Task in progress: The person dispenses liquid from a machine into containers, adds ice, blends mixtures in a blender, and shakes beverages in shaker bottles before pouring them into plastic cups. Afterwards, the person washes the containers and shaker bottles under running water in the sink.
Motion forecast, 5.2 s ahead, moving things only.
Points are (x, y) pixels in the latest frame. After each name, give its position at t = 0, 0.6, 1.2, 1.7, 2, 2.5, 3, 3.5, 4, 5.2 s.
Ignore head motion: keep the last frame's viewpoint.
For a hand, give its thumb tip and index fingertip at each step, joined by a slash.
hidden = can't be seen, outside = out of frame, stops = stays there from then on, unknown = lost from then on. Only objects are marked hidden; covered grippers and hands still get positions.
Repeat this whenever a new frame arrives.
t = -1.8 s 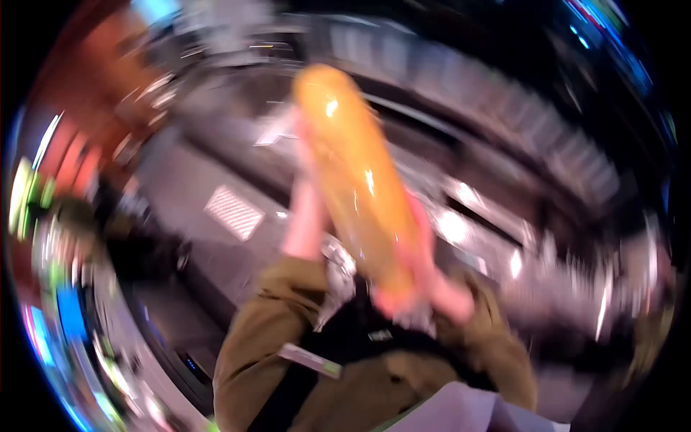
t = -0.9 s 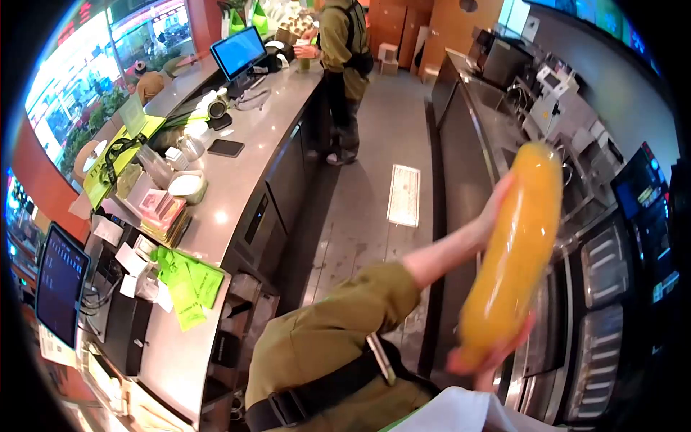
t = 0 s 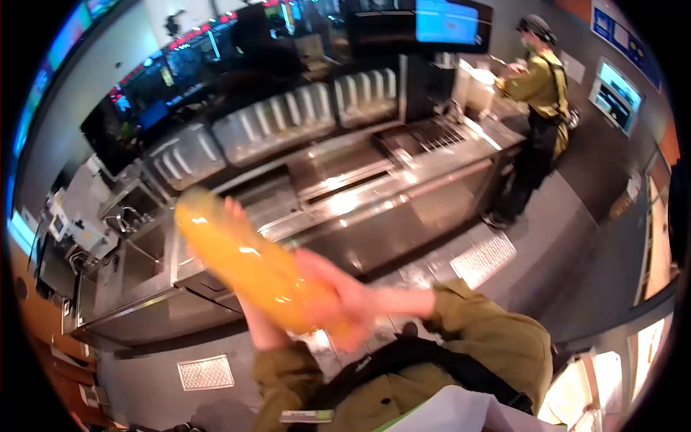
clear shaker bottle: (257, 268) (455, 148) (498, 140) (477, 124) (470, 108) (463, 110) (488, 104) (478, 109) (461, 134) (347, 153)
small clear shaker cap: (340, 327) (516, 188) (536, 170) (516, 159) (497, 135) (495, 136) (521, 132) (516, 126) (512, 152) (425, 161)
left hand: (191, 238)/(206, 214) (395, 119)/(390, 110) (445, 109)/(461, 111) (435, 98)/(450, 93) (440, 88)/(454, 87) (440, 79)/(452, 80) (458, 81)/(457, 82) (432, 100)/(443, 96) (410, 133)/(400, 118) (280, 160)/(282, 148)
right hand: (343, 352)/(313, 329) (508, 188)/(501, 151) (526, 200)/(527, 165) (509, 173)/(512, 146) (488, 143)/(488, 120) (484, 135)/(487, 114) (516, 142)/(515, 119) (521, 146)/(516, 124) (512, 168)/(503, 139) (425, 172)/(410, 156)

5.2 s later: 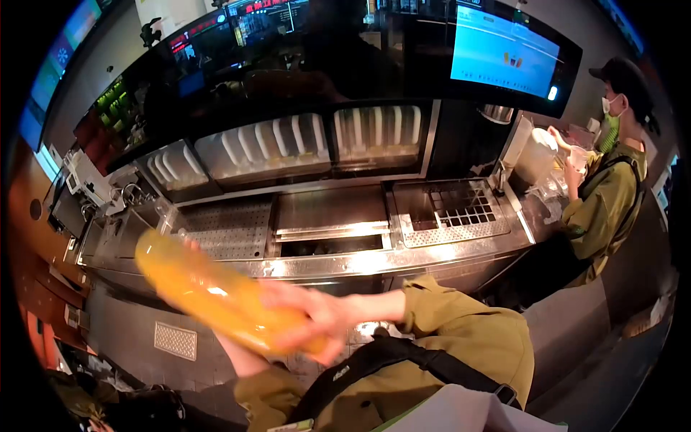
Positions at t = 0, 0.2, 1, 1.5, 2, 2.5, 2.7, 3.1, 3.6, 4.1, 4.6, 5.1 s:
clear shaker bottle: (221, 297) (243, 285) (243, 236) (224, 231) (200, 263) (200, 276) (198, 280) (193, 275) (207, 226) (210, 219) (218, 226) (241, 239)
small clear shaker cap: (315, 346) (349, 329) (299, 257) (239, 209) (186, 238) (171, 220) (217, 220) (220, 232) hidden hidden hidden hidden
left hand: (165, 275)/(182, 248) (178, 264)/(196, 231) (192, 234)/(208, 218) (235, 253)/(195, 244) (213, 292)/(199, 258) (198, 300)/(190, 266) (198, 299)/(186, 276) (197, 289)/(178, 271) (219, 234)/(190, 225) (227, 225)/(194, 227) (229, 221)/(193, 226) (249, 232)/(213, 234)
right hand: (313, 356)/(281, 344) (337, 338)/(317, 331) (297, 273)/(268, 243) (228, 214)/(222, 209) (194, 254)/(192, 239) (192, 225)/(177, 221) (226, 231)/(218, 217) (217, 237)/(225, 215) (347, 240)/(351, 232) (423, 247)/(429, 241) (489, 244)/(503, 241) (528, 259)/(540, 262)

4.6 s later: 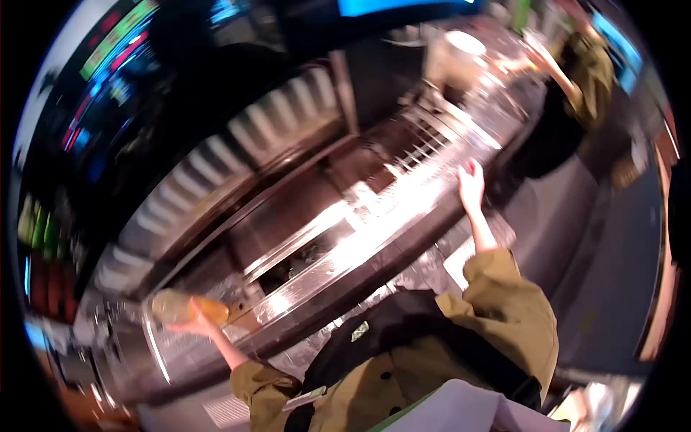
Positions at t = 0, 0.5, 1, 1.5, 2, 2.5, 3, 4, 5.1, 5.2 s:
clear shaker bottle: (187, 309) (215, 314) (259, 287) (348, 229) (363, 218) (379, 212) (432, 172) (447, 149) (272, 375) (245, 389)
clear plastic cup: hidden (561, 51) (561, 51) (561, 51) (561, 51) (561, 51) (561, 51) (528, 81) (233, 317) (211, 330)
left hand: (193, 298)/(167, 325) (217, 302)/(187, 329) (264, 279)/(220, 304) (363, 235)/(310, 228) (382, 233)/(326, 214) (403, 232)/(346, 201) (452, 184)/(401, 169) (461, 155)/(427, 150) (304, 377)/(245, 395) (264, 396)/(211, 393)
right hand: (460, 170)/(472, 160) (501, 163)/(514, 161) (474, 166)/(485, 158) (452, 185)/(470, 168) (450, 187)/(469, 169) (447, 188)/(468, 170) (484, 153)/(486, 146) (495, 121)/(513, 115) (275, 305)/(261, 284) (252, 323)/(237, 302)

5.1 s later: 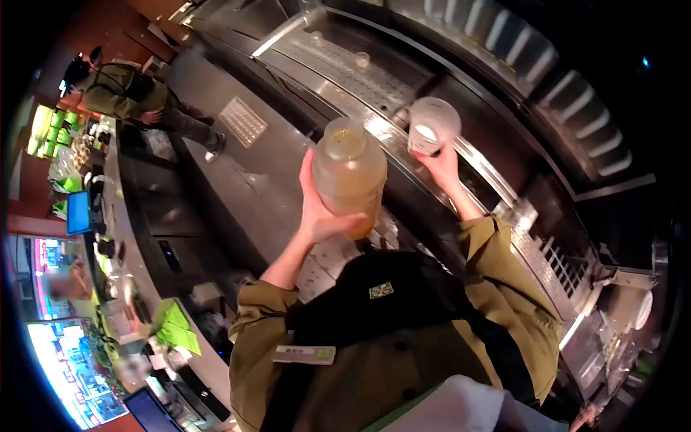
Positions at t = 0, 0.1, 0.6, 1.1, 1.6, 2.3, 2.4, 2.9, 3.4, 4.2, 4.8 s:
clear shaker bottle: (350, 176) (317, 147) (308, 102) (299, 46) (297, 27) (300, 21) (302, 23) (307, 25) (312, 27) stops
clear plastic cup: (433, 125) (387, 97) (358, 49) (360, 43) (361, 42) (361, 42) (361, 42) (359, 45) (353, 41) (357, 42) (357, 37)
steel sliding ice bin lid: (491, 135) (491, 135) (491, 135) (491, 135) (474, 137) (460, 156) (463, 158) (470, 147) stops
left hand: (363, 214)/(307, 148) (320, 174)/(288, 108) (309, 66)/(326, 79) (319, 38)/(343, 42) (321, 27)/(343, 26) (323, 27)/(347, 33) (319, 31)/(343, 37) unknown
right hand: (414, 152)/(430, 132) (380, 129)/(395, 108) (351, 86)/(372, 67) (350, 77)/(373, 63) (406, 95)/(417, 92) (419, 134)/(423, 145) (417, 143)/(418, 147) (334, 74)/(375, 44) (334, 54)/(361, 39) stops

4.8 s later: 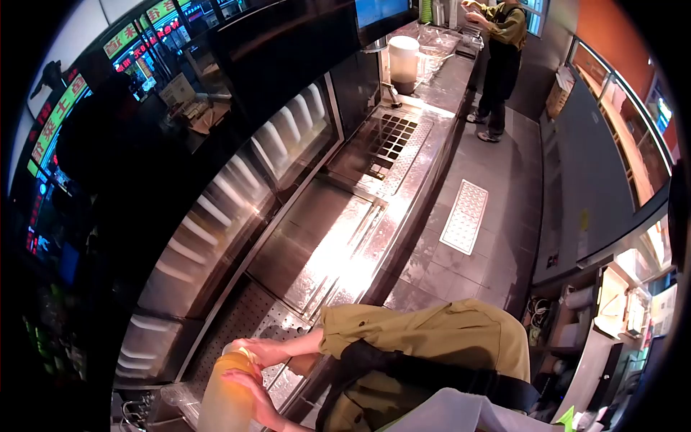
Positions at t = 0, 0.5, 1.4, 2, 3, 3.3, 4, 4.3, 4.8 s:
clear shaker bottle: (229, 395) (229, 414) (227, 417) (218, 418) (235, 409) (247, 412) (237, 424) (229, 425) (201, 415)
left hand: (233, 384)/(242, 363) (232, 396)/(228, 377) (225, 395)/(239, 365) (214, 394)/(234, 361) (227, 375)/(240, 367) (208, 380)/(234, 372) (225, 385)/(224, 383) (238, 400)/(219, 379) (229, 410)/(204, 363)
right hand: (255, 375)/(231, 349) (257, 368)/(235, 344) (251, 370)/(232, 340) (252, 370)/(232, 341) (251, 367)/(231, 344) (253, 371)/(231, 343) (253, 368)/(229, 340) (254, 370)/(232, 341) (255, 373)/(230, 331)

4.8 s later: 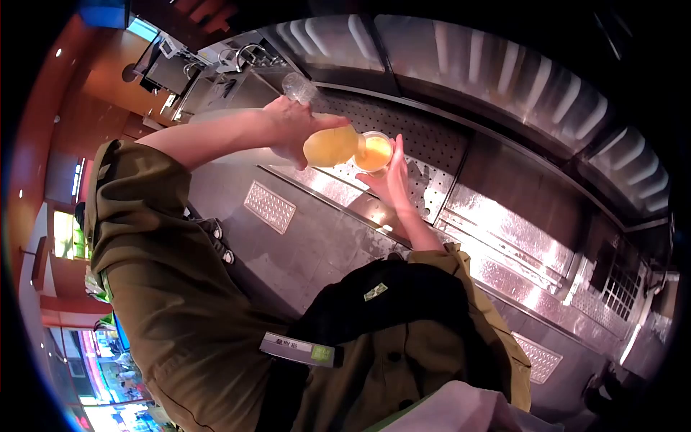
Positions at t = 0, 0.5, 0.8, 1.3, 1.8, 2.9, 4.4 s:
clear shaker bottle: (275, 140) (266, 133) (250, 158) (197, 234) (160, 281) (142, 297) (153, 173)
clear plastic cup: (374, 153) (372, 154) (365, 160) (284, 196) (196, 244) (136, 277) hidden
left hand: (297, 170)/(348, 122) (290, 166)/(348, 123) (278, 186)/(328, 133) (224, 246)/(230, 196) (175, 285)/(159, 255) (144, 292)/(142, 308) (162, 184)/(157, 169)
right hand: (361, 176)/(403, 137) (357, 165)/(380, 137) (353, 179)/(371, 141) (282, 219)/(282, 180) (199, 258)/(190, 232) (139, 280)/(132, 272) (146, 174)/(147, 163)

